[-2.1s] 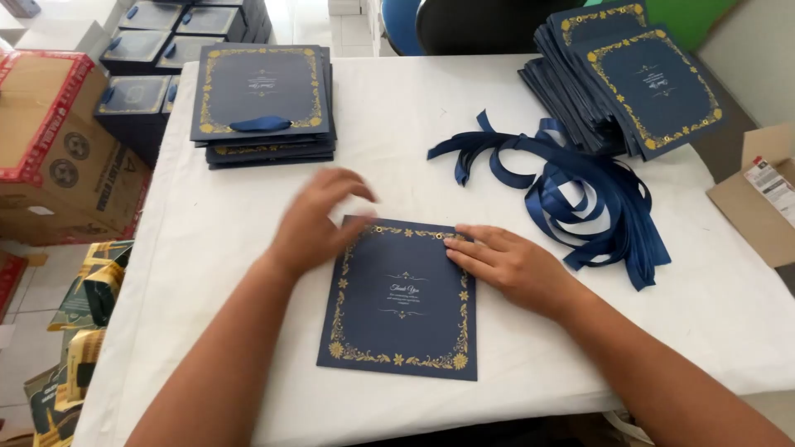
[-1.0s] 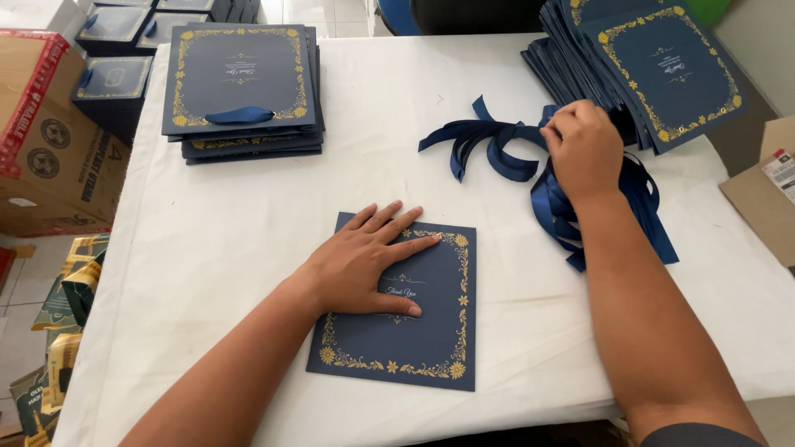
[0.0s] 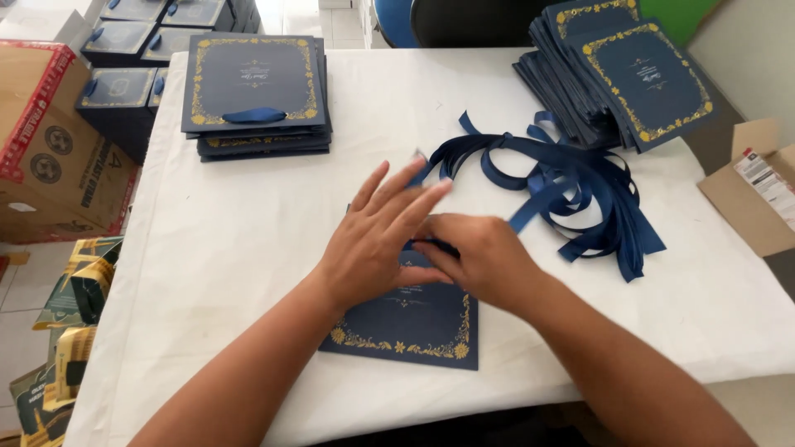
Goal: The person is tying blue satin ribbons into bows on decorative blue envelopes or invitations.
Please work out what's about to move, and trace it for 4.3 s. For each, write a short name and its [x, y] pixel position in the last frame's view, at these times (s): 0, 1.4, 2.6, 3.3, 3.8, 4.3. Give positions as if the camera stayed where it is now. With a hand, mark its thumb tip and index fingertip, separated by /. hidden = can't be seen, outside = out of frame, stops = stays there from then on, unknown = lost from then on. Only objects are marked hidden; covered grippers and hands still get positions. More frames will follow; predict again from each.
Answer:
blue satin ribbon: [522, 216] [499, 188] [503, 202] stops
left hand: [457, 276]/[446, 187] [423, 230]/[422, 230] [418, 222]/[418, 217] [419, 224]/[420, 207] [419, 221]/[423, 215] [411, 225]/[419, 222]
right hand: [420, 247]/[417, 240] [427, 220]/[416, 223] [429, 226]/[428, 228] [433, 222]/[435, 221] [431, 219]/[432, 222] [428, 222]/[424, 223]

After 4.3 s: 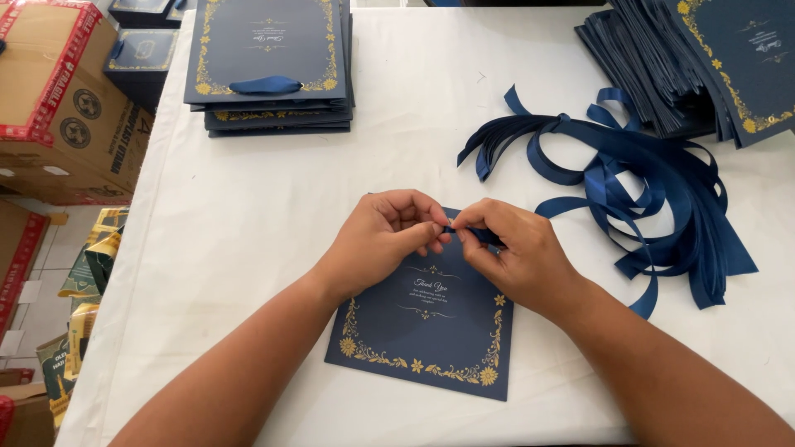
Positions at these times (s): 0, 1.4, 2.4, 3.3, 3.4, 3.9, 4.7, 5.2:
navy gift bag with gold border: [427, 294] [427, 294] [435, 322] [447, 331] [448, 335] [447, 335] [434, 329] [431, 326]
blue satin ribbon: [555, 205] [555, 200] [550, 202] [540, 206] [538, 208] [534, 209] [463, 235] [432, 190]
left hand: [438, 229]/[448, 225] [446, 218]/[447, 226] [427, 235]/[430, 218] [428, 238]/[444, 238] [432, 245]/[439, 238] [439, 247]/[444, 237] [430, 228]/[436, 192] [405, 172]/[408, 154]
right hand: [458, 226]/[454, 227] [461, 221]/[457, 217] [454, 226]/[459, 232] [454, 243]/[464, 243] [451, 247]/[460, 250] [448, 245]/[457, 247] [479, 227]/[453, 203] [479, 244]/[463, 249]

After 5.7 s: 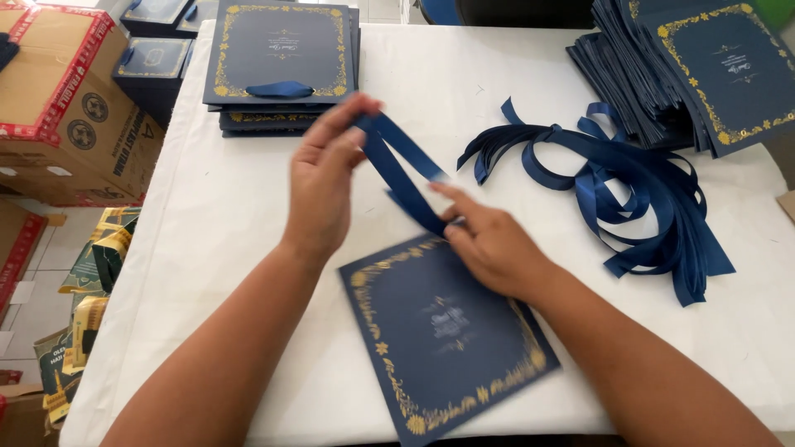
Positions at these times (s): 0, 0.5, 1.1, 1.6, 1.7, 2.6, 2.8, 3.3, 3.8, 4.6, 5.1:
navy gift bag with gold border: [447, 325] [483, 356] stops
blue satin ribbon: [388, 143] [468, 192] [485, 220] [467, 244] [466, 246] [463, 269] [462, 271] [463, 268] [461, 269] [482, 252] [574, 241]
left hand: [360, 133]/[366, 95] [491, 293]/[512, 199] [457, 225]/[452, 182] [454, 219]/[419, 149] [452, 214]/[426, 153] [451, 222]/[457, 217] [448, 229]/[457, 222] [437, 231]/[455, 238] [448, 226]/[451, 225] [423, 285]/[416, 254] [431, 292]/[423, 266]
right hand: [455, 233]/[435, 189] [487, 224]/[493, 160] [477, 211]/[478, 176] [457, 231]/[456, 197] [455, 225]/[454, 207] [462, 219]/[461, 217] [461, 225]/[458, 225] [459, 223]/[452, 227] [462, 220]/[461, 225] [502, 208]/[494, 213] [757, 204]/[756, 211]

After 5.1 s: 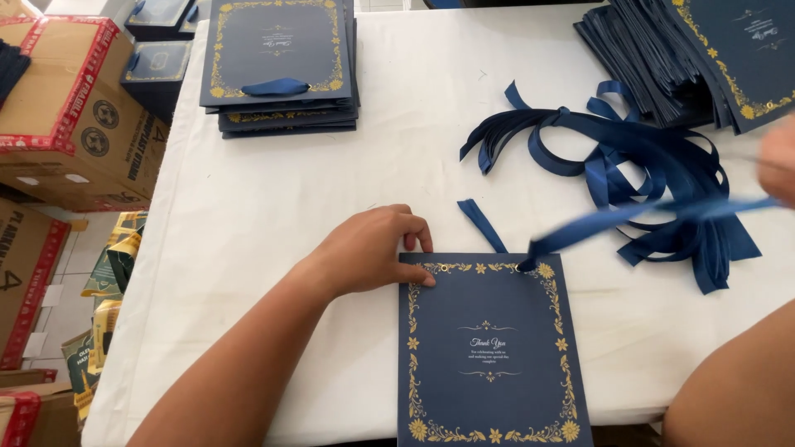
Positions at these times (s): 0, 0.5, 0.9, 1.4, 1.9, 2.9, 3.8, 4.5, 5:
navy gift bag with gold border: [488, 349] [491, 303] [488, 304] [486, 305] [486, 312] [493, 341] [465, 333] stops
blue satin ribbon: [584, 227] [562, 239] [549, 234] [548, 231] [543, 228] [408, 237] [454, 241] [456, 251] [455, 250]
left hand: [433, 286]/[425, 259] [433, 229]/[423, 228] [439, 224]/[429, 229] [437, 220]/[427, 228] [421, 245]/[442, 224] [363, 174]/[358, 162] [396, 216]/[387, 217] [406, 222]/[391, 232] [398, 219]/[388, 228]
right hand: [782, 180]/[780, 188] [458, 232]/[466, 233] [450, 231]/[460, 239] [450, 234]/[458, 237] [442, 250]/[454, 257] [415, 288]/[424, 239] [484, 195]/[495, 205] [473, 232]/[494, 238] [481, 221]/[490, 232]

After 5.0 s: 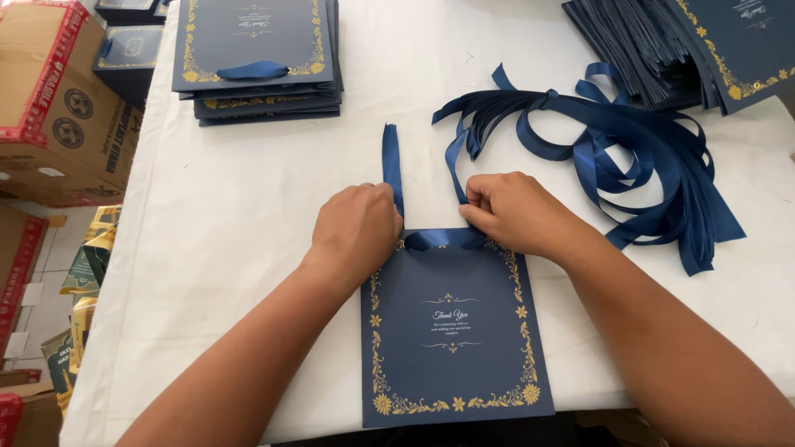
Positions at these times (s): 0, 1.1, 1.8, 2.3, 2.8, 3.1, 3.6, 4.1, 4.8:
navy gift bag with gold border: [452, 324] [448, 309] [448, 310] [449, 314] [452, 319] [444, 308] stops
blue satin ribbon: [442, 238] [444, 233] [444, 232] [439, 237] [442, 235] [442, 235] [435, 218] [434, 211] [435, 210]
left hand: [384, 208]/[374, 218] [405, 160]/[392, 160] [400, 155]/[364, 102] [382, 239]/[382, 226] [398, 229]/[394, 218] [406, 158]/[387, 133] [395, 127]/[402, 124] [412, 146]/[419, 143] [428, 152]/[422, 152]
right hand: [469, 208]/[478, 220] [442, 176]/[457, 182] [445, 153]/[462, 123] [401, 199]/[416, 197] [411, 153]/[425, 171] [448, 157]/[470, 166] [432, 150]/[430, 138] [427, 153]/[430, 153] [424, 153]/[438, 162]

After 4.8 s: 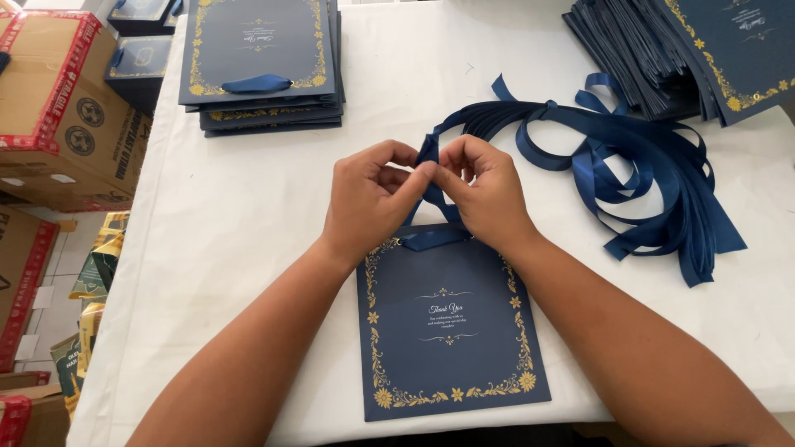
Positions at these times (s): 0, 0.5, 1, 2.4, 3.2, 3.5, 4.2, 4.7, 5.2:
navy gift bag with gold border: [448, 317] [448, 317] [448, 317] [448, 317] [448, 317] [448, 317] [423, 302] [431, 270] [423, 290]
blue satin ribbon: [435, 221] [433, 219] [433, 217] [410, 207] [400, 202] [403, 197] [413, 181] [417, 169] [399, 202]
left hand: [428, 165]/[422, 164] [418, 157]/[417, 165] [413, 167]/[421, 146] [384, 133]/[397, 133] [400, 129]/[405, 132] [375, 120]/[386, 121] [386, 126]/[393, 126] [405, 146]/[390, 115] [391, 203]/[400, 126]
right hand: [424, 165]/[438, 173] [421, 165]/[420, 165] [425, 175]/[426, 178] [413, 206]/[413, 199] [384, 196]/[411, 195] [399, 194]/[406, 194] [434, 185]/[408, 198] [423, 163]/[423, 158] [403, 191]/[392, 187]

